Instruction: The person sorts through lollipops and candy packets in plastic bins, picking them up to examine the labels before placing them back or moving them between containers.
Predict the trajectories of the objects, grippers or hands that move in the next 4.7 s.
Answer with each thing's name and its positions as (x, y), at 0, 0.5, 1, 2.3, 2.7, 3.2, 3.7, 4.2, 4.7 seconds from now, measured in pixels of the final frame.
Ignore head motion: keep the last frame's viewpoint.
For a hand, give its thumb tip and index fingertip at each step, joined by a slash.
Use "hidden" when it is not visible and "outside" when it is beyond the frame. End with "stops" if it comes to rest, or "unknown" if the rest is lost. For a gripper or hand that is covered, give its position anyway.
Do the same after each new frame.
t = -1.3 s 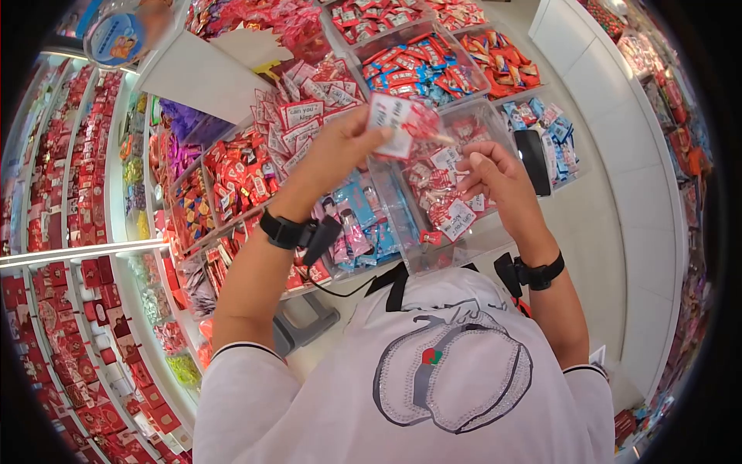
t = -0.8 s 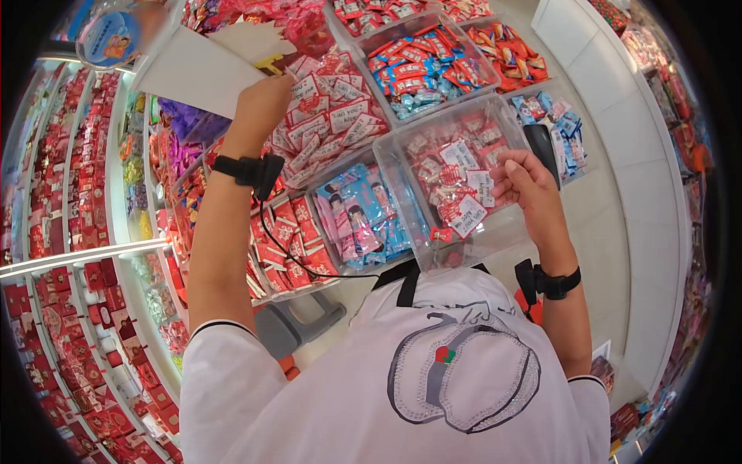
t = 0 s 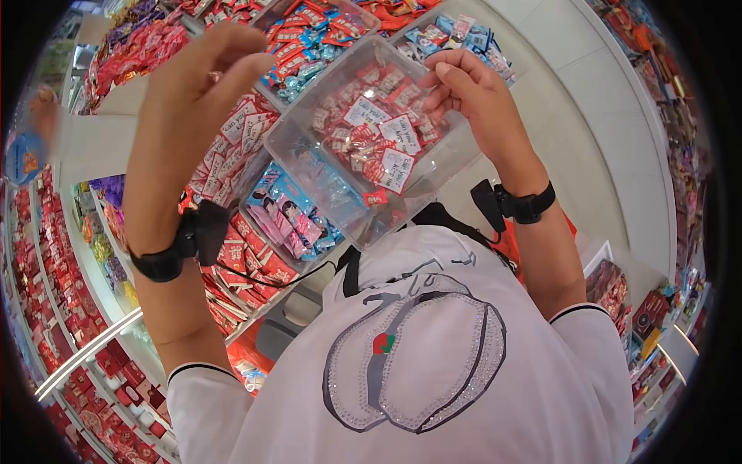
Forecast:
clear plastic candy bin: (369, 137) (405, 132) (384, 125) (340, 147) (342, 145) (349, 142) (363, 147) (349, 153) (345, 152)
red lollipop packet with white label: (400, 133) (411, 137) (406, 138) (204, 104) (201, 109) (231, 102) stops
red lollipop packet with white label: (365, 114) (365, 114) (365, 114) (365, 114) (365, 114) (365, 114) (365, 114) (365, 114) (359, 146)
left hand: (272, 70)/(267, 47) (401, 144)/(402, 108) (398, 135)/(401, 120) (194, 109)/(188, 105) (192, 116)/(187, 110) (208, 123)/(205, 116) (319, 136)/(314, 129) (310, 159)/(303, 154) (307, 161)/(303, 154)
right hand: (443, 67)/(427, 67) (477, 86)/(462, 84) (469, 87)/(454, 85) (387, 84)/(378, 87) (376, 89)/(372, 91) (381, 95)/(377, 94) (365, 118)/(358, 91) (371, 130)/(372, 114) (371, 145)/(378, 139)

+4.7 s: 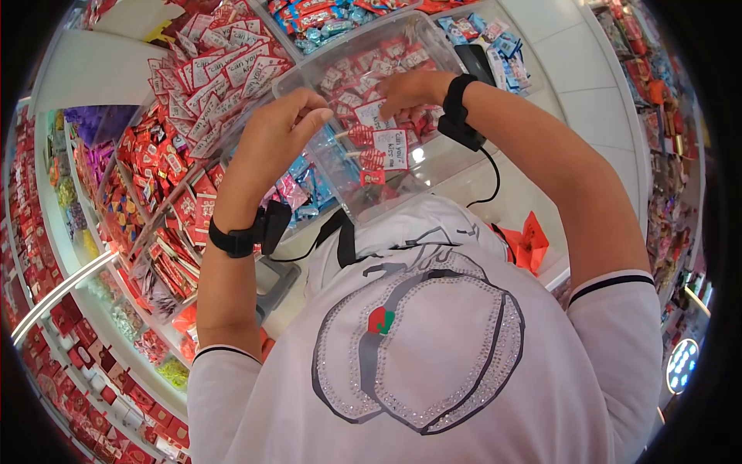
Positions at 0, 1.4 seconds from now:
clear plastic candy bin: (371, 116) (349, 117)
red lollipop packet with white label: (373, 115) (311, 46)
red lollipop packet with white label: (390, 148) (378, 103)
left hand: (326, 116)/(320, 108) (342, 121)/(326, 83)
right hand: (383, 117)/(390, 113) (344, 48)/(346, 66)

